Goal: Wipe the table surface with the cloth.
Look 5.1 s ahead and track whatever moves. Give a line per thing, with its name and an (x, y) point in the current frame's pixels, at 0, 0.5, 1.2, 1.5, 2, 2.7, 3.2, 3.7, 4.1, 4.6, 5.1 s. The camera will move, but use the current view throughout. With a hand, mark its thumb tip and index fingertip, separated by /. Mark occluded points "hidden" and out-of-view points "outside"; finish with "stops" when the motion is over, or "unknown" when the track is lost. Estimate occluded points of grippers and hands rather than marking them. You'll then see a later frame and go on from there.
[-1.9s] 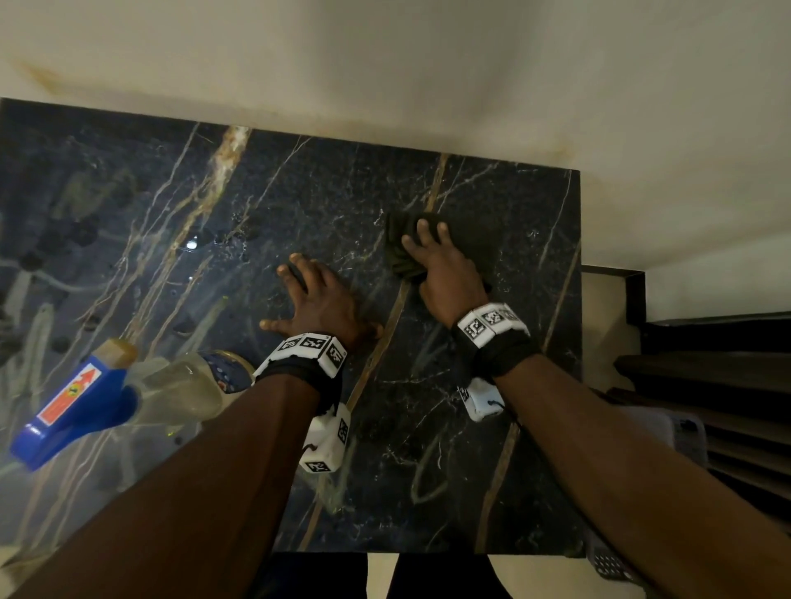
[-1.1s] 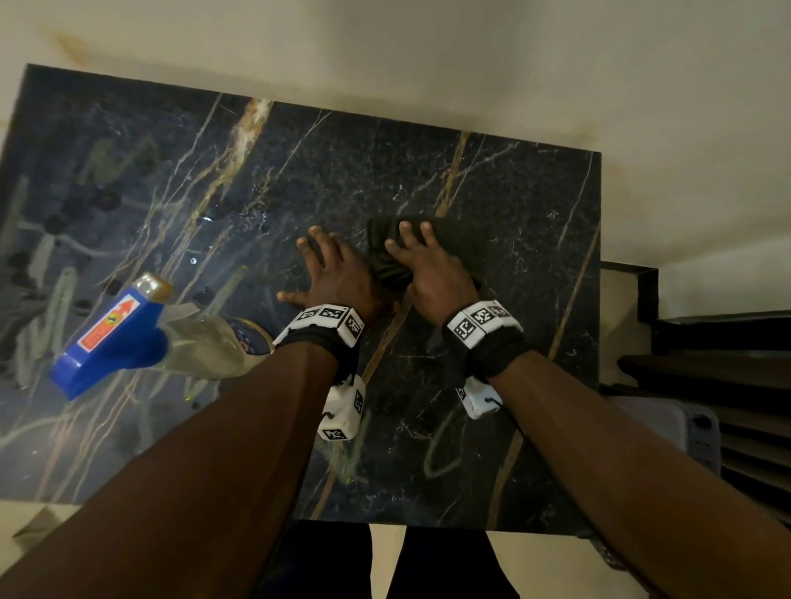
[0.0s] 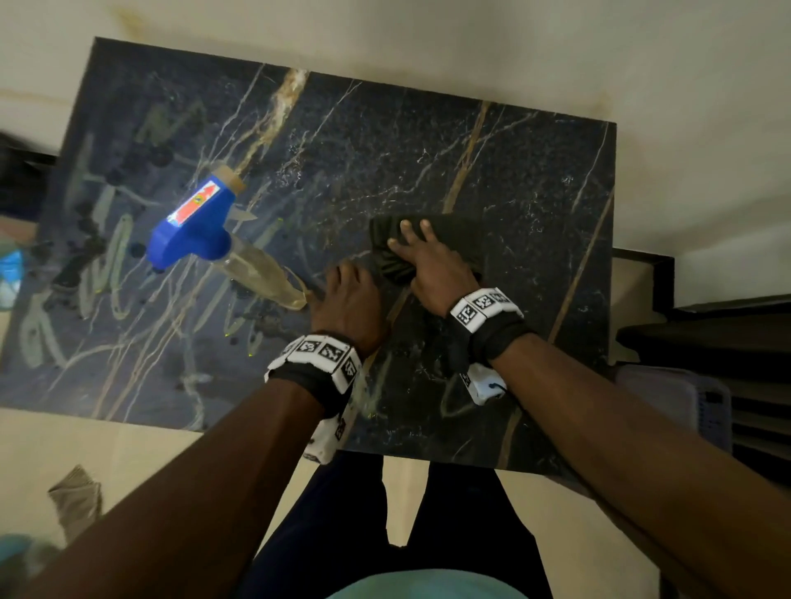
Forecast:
dark green folded cloth: (425, 248) (419, 238) (405, 261) (412, 239) (423, 237) (459, 234) (459, 292) (454, 329) (431, 292) (407, 297) (383, 325)
left hand: (395, 316)/(361, 273) (373, 337)/(362, 296) (387, 335)/(364, 292) (385, 334)/(363, 295) (383, 336)/(363, 293) (378, 333)/(361, 291) (378, 334)/(362, 291) (374, 337)/(361, 291) (371, 343)/(354, 292) (325, 419)/(305, 364) (328, 431)/(306, 361)
right hand: (426, 272)/(393, 239) (404, 271)/(383, 233) (402, 288)/(374, 251) (405, 271)/(380, 234) (415, 265)/(393, 226) (449, 260)/(427, 222) (452, 319)/(429, 277) (449, 356)/(421, 313) (424, 322)/(400, 281) (393, 327)/(372, 289) (371, 355)/(348, 316)

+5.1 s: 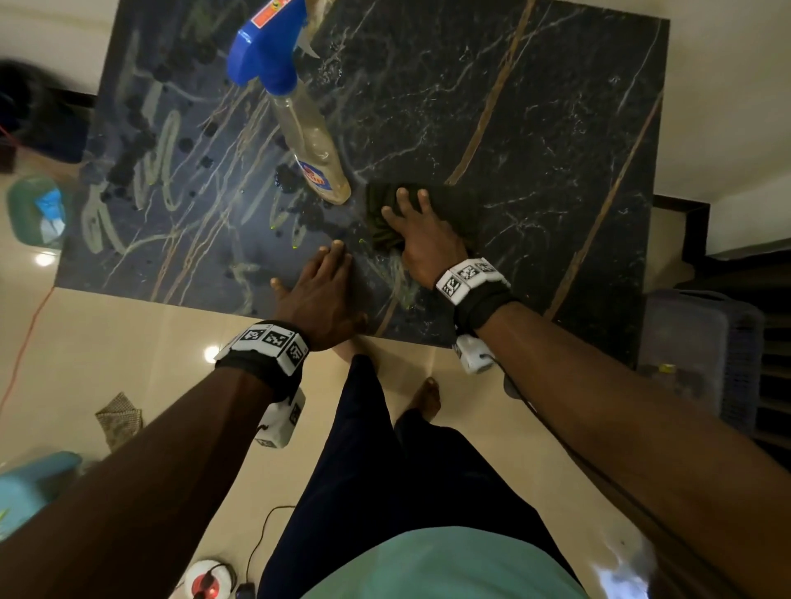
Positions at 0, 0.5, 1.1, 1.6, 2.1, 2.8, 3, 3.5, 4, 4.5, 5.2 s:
dark green folded cloth: (423, 219) (424, 247) (458, 226) (492, 260) (505, 291) (518, 347) (513, 351) (453, 333) (436, 305) (413, 297) (391, 270)
left hand: (369, 317)/(347, 255) (360, 316)/(346, 257) (363, 322)/(348, 259) (369, 324)/(347, 255) (365, 322)/(346, 258) (333, 327)/(345, 257) (330, 329)/(346, 261) (322, 327)/(334, 266) (321, 329)/(336, 266) (322, 323)/(336, 265) (318, 323)/(336, 263)
right hand: (411, 247)/(388, 211) (413, 273)/(389, 234) (448, 251)/(423, 214) (488, 285)/(463, 241) (501, 322)/(476, 274) (509, 380)/(493, 325) (487, 380)/(478, 326) (439, 363)/(431, 310) (414, 337)/(406, 287) (397, 321)/(385, 275) (376, 297)/(361, 252)

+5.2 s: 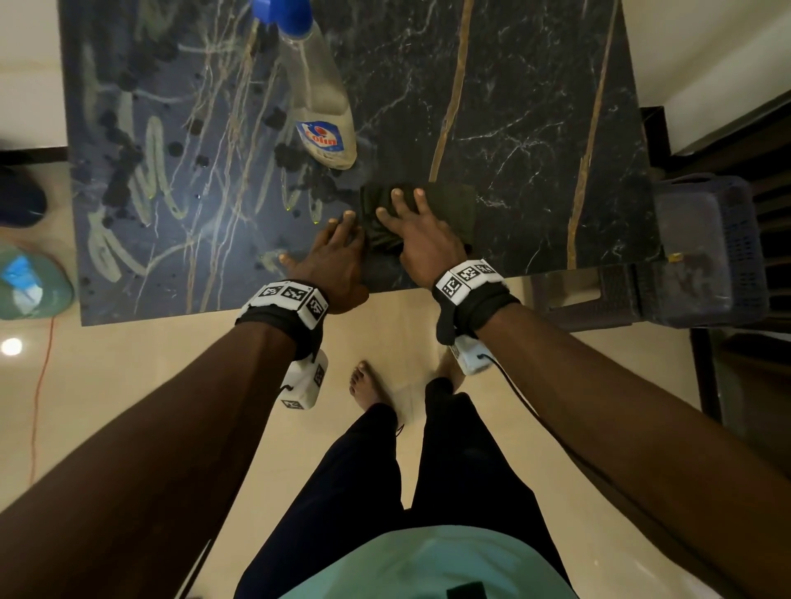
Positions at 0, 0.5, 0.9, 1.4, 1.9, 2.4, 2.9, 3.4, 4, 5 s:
dark green folded cloth: (418, 217) (430, 268) (469, 269) (418, 274) (433, 208) (424, 156) (538, 151) (631, 163) (551, 203) (332, 230)
clear spray bottle with blue trigger head: (310, 74) (310, 74) (310, 74) (310, 74) (310, 74) (313, 61) (481, 52) (575, 68) (572, 82) (572, 82)
left hand: (362, 288)/(361, 227) (364, 287)/(360, 228) (361, 288)/(360, 229) (368, 283)/(359, 230) (368, 254)/(354, 225) (365, 117)/(310, 89) (509, 105)/(456, 73) (588, 123)/(541, 82) (505, 175)/(468, 133) (273, 310)/(238, 224)
right hand: (411, 247)/(383, 209) (440, 303)/(396, 267) (465, 307)/(434, 262) (427, 305)/(382, 279) (434, 235)/(396, 204) (435, 175)/(404, 137) (552, 175)/(527, 130) (639, 191)/(622, 147) (554, 224)/(539, 186) (326, 264)/(302, 219)

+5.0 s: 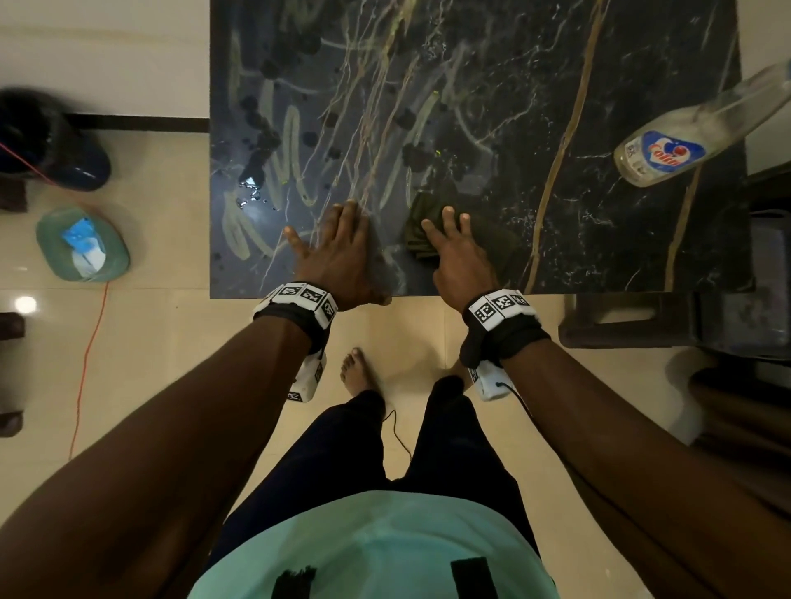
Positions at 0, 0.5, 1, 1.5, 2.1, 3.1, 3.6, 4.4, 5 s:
dark green folded cloth: (457, 232) (435, 268) (416, 285) (477, 288) (422, 258) (427, 187) (442, 177) (486, 199) (501, 129)
left hand: (391, 302)/(363, 217) (385, 297)/(366, 219) (369, 294)/(366, 219) (362, 306)/(366, 220) (376, 265)/(354, 199) (392, 265)/(360, 179) (392, 262)/(365, 176) (438, 246)/(396, 170) (465, 259)/(420, 179)
right hand: (447, 264)/(427, 219) (426, 299)/(400, 255) (408, 314)/(382, 272) (471, 323)/(442, 280) (412, 281)/(393, 239) (411, 211)/(390, 174) (433, 202)/(406, 169) (482, 224)/(452, 186) (493, 154)/(469, 117)

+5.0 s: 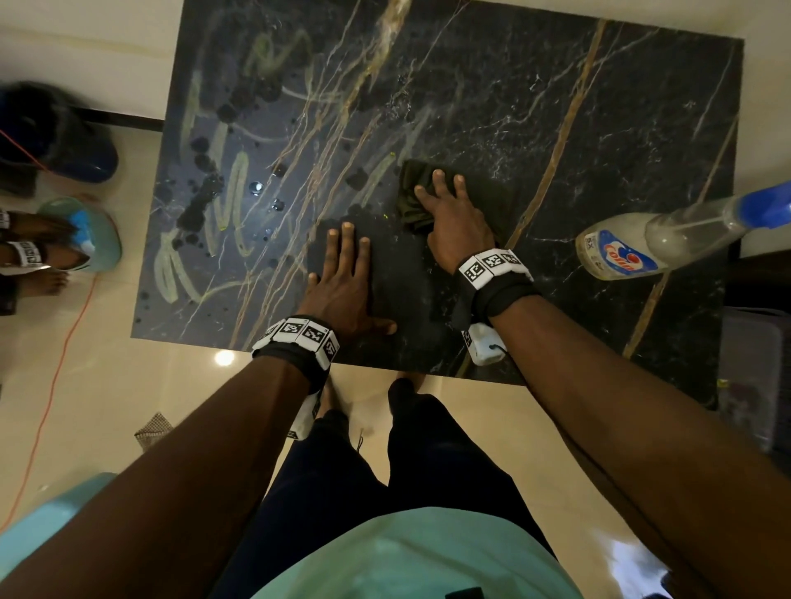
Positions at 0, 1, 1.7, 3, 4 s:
dark green folded cloth: (452, 201) (398, 210) (365, 181) (445, 175) (443, 112)
left hand: (395, 332)/(362, 241) (397, 331)/(361, 246) (399, 331)/(365, 244) (417, 298)/(370, 220) (445, 262)/(393, 174)
right hand: (441, 226)/(421, 184) (381, 230)/(360, 202) (348, 207)/(328, 173) (441, 209)/(419, 166) (425, 138)/(409, 101)

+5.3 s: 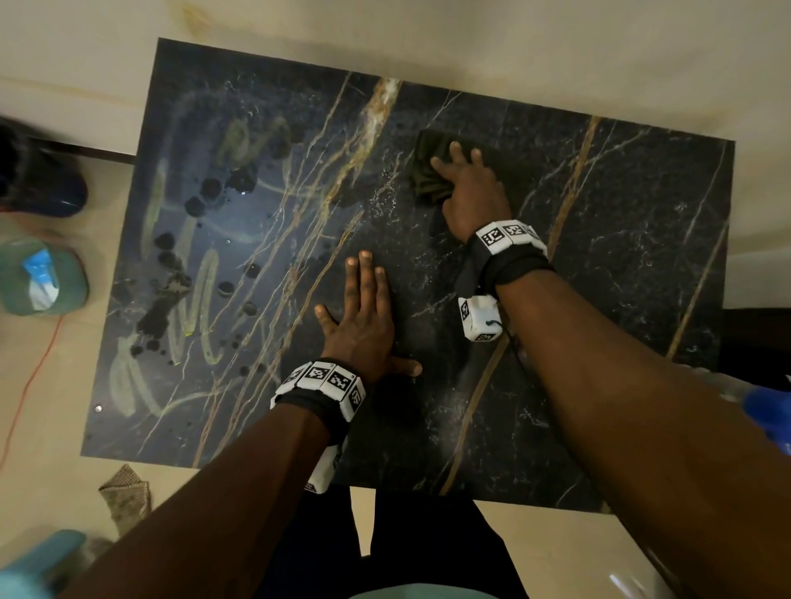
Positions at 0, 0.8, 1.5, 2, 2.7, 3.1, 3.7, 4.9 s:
dark green folded cloth: (463, 170) (473, 155) (430, 132) (389, 137) (381, 165) (367, 101) (323, 88) (326, 95)
left hand: (429, 372)/(378, 273) (427, 313)/(418, 232) (427, 312)/(420, 232) (425, 315)/(423, 231) (270, 253)/(259, 192) (205, 233)/(184, 130) (199, 244)/(185, 138) (201, 245)/(187, 140)
right hand: (454, 200)/(436, 156) (453, 183)/(445, 143) (425, 152)/(399, 115) (397, 155)/(360, 127) (384, 180)/(356, 139) (367, 114)/(362, 78) (306, 121)/(290, 79) (326, 123)/(299, 83)

